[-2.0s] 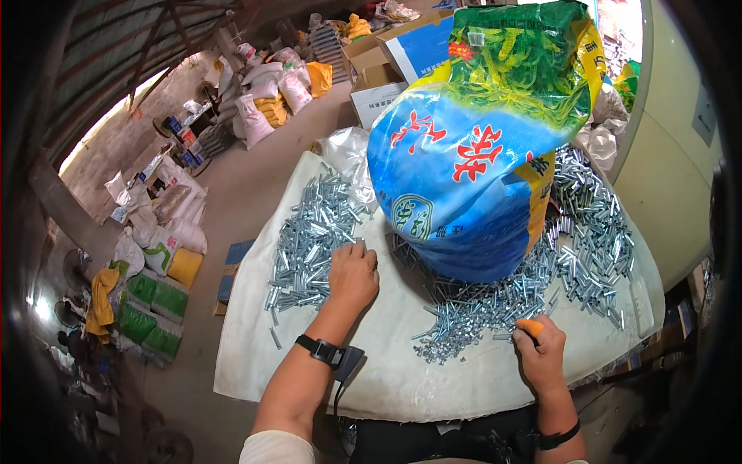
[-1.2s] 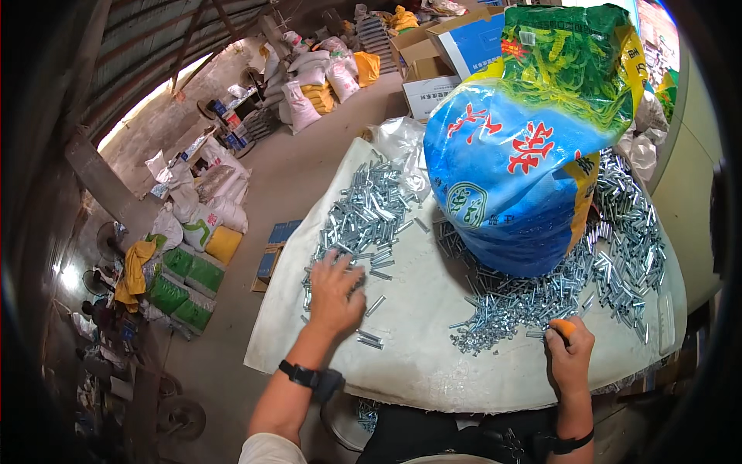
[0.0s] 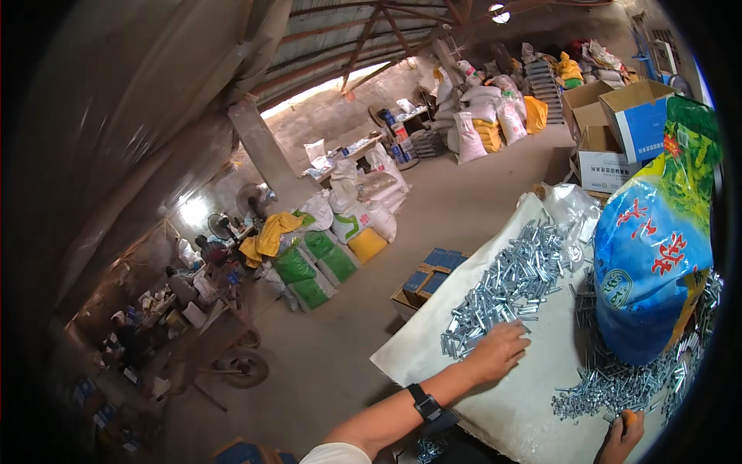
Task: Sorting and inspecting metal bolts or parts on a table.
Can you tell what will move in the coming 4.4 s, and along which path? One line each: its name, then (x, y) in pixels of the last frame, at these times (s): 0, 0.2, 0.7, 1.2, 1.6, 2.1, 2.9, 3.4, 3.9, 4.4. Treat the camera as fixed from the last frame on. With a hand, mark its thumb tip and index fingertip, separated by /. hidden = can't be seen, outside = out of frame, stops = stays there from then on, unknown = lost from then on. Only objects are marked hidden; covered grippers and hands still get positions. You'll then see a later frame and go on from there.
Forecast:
left hand: (521, 356)/(527, 341) (541, 370)/(546, 359) (576, 448)/(591, 434) outside/(566, 461) outside outside (591, 435)/(599, 432) (598, 427)/(604, 425) (591, 432)/(596, 431) (585, 447)/(591, 443)
right hand: (619, 422)/(624, 413) (624, 419)/(629, 411) (619, 427)/(623, 414) outside outside outside/(512, 463) (569, 443)/(572, 430) (574, 439)/(576, 427) (568, 443)/(572, 428) (565, 451)/(567, 441)

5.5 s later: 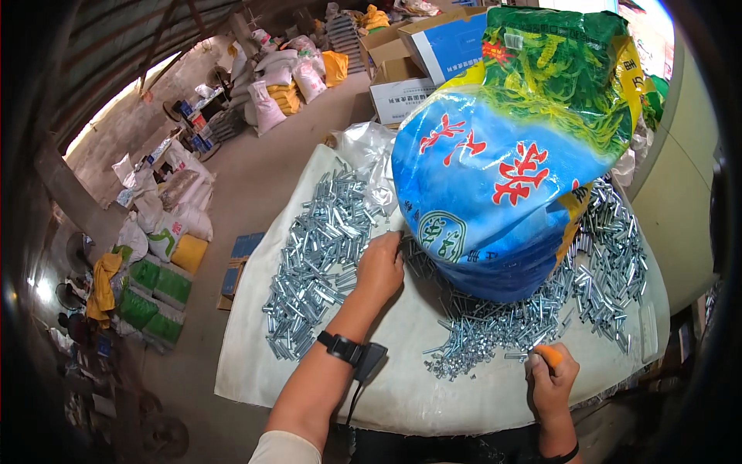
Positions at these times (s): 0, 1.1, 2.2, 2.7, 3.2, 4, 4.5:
silver metal sleeve bolt: (515, 356) (514, 357) (515, 357) (516, 357) (514, 355) (491, 354) (488, 364)
left hand: (398, 255)/(401, 240) (357, 267)/(357, 263) (411, 288)/(429, 272) (418, 311)/(433, 299) (448, 327)/(461, 308) (474, 350)/(477, 343) (479, 370)/(492, 359)
right hand: (536, 357)/(533, 355) (533, 357)/(531, 355) (534, 357)/(532, 354) (534, 358)/(533, 351) (522, 362)/(527, 349) (504, 368)/(507, 357) (503, 369)/(501, 359)

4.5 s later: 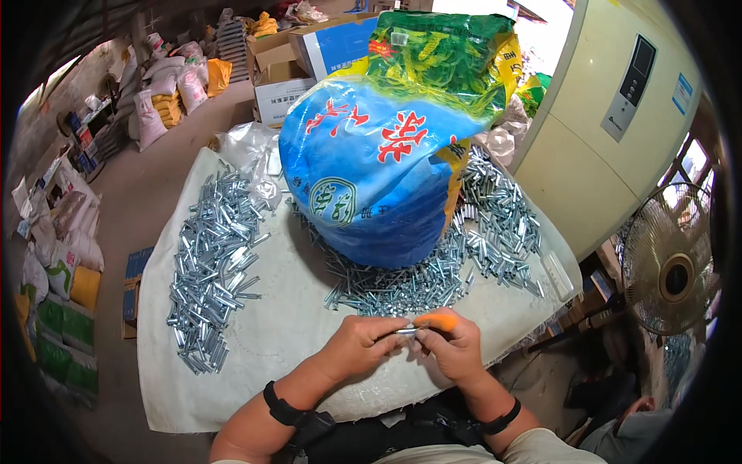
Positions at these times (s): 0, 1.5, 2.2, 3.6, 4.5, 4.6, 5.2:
silver metal sleeve bolt: (406, 331) (409, 326) (408, 330) (407, 326) (408, 326) (409, 323) (368, 292)
left hand: (400, 339)/(408, 325) (400, 335)/(401, 326) (397, 340)/(400, 332) (397, 335)/(398, 328) (400, 333)/(402, 325) (400, 333)/(401, 324) (371, 312)/(371, 300)
right hand: (423, 330)/(418, 322) (421, 329)/(416, 315) (421, 325)/(414, 315) (441, 313)/(412, 339) (425, 328)/(404, 310) (425, 332)/(403, 305) (405, 349)/(401, 303)

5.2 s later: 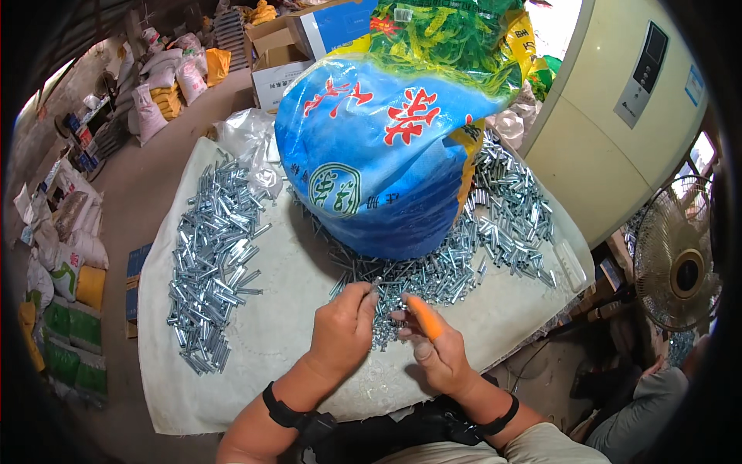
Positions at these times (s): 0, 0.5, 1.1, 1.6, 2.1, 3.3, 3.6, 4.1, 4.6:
silver metal sleeve bolt: (374, 287) (410, 309) hidden hidden hidden hidden hidden hidden hidden
silver metal sleeve bolt: hidden hidden hidden hidden hidden (416, 330) (408, 316) (416, 327) (420, 329)
left hand: (378, 307)/(377, 294) (397, 321)/(400, 310) (363, 304)/(369, 298) (368, 313)/(376, 301) (391, 325)/(400, 315) (407, 339)/(413, 322) (398, 325)/(397, 318) (406, 336)/(408, 327) (407, 340)/(407, 335)
right hand: (415, 349)/(410, 298) (412, 339)/(410, 297) (443, 316)/(441, 302) (490, 285)/(487, 278) (478, 289)/(482, 284) (424, 335)/(420, 314) (419, 328)/(417, 315) (433, 325)/(430, 297) (431, 322)/(426, 305)

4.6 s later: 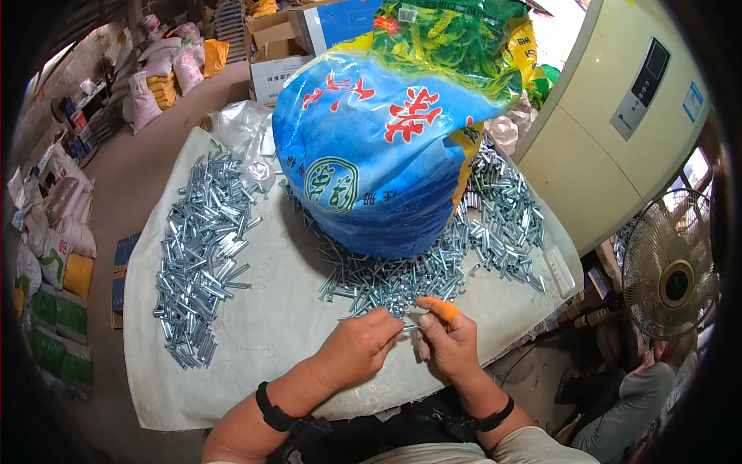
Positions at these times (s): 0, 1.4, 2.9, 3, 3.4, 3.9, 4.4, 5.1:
silver metal sleeve bolt: (409, 328) (306, 243) hidden hidden hidden hidden hidden hidden
silver metal bolt: hidden hidden (393, 303) (397, 304) (408, 317) (402, 315) (400, 323) (395, 313)
silver metal sleeve: hidden hidden hidden (472, 269) (436, 301) (426, 308) (408, 321) (399, 312)
left hand: (396, 339)/(397, 334) (316, 260)/(314, 250) (380, 312)/(383, 305) (383, 316)/(387, 308) (393, 327)/(398, 318) (387, 326)/(391, 317) (395, 333)/(400, 318) (389, 320)/(390, 312)
right hand: (421, 322)/(417, 304) (415, 326)/(417, 297) (471, 271)/(472, 260) (472, 275)/(475, 260) (442, 303)/(439, 287) (435, 310)/(433, 295) (413, 324)/(410, 316) (411, 319)/(413, 313)

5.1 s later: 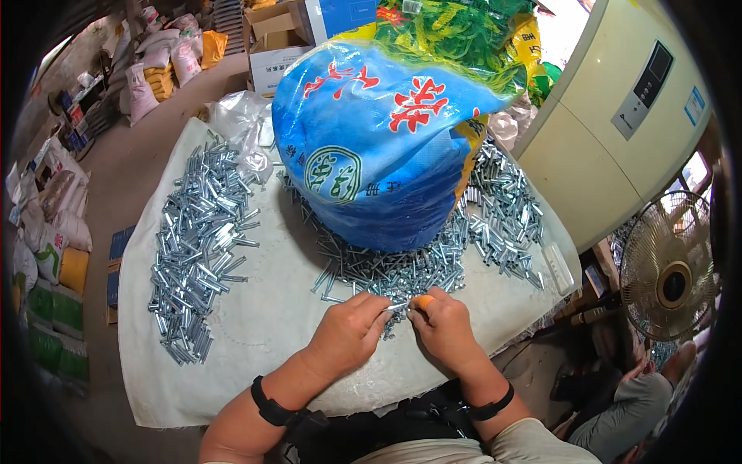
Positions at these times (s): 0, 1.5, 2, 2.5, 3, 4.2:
silver metal bolt: (394, 307) (402, 321) (417, 327) (396, 303) (374, 277) hidden
silver metal sleeve: (398, 306) (405, 320) (421, 326) (398, 302) (374, 277) hidden
left hand: (388, 315)/(390, 306) (394, 327)/(399, 320) (403, 339)/(409, 330) (386, 311)/(390, 300) (361, 295)/(363, 282) (350, 303)/(361, 285)
right hand: (410, 314)/(412, 307) (419, 316)/(414, 299) (438, 300)/(413, 291) (401, 342)/(410, 288) (398, 344)/(406, 296) (495, 272)/(497, 262)

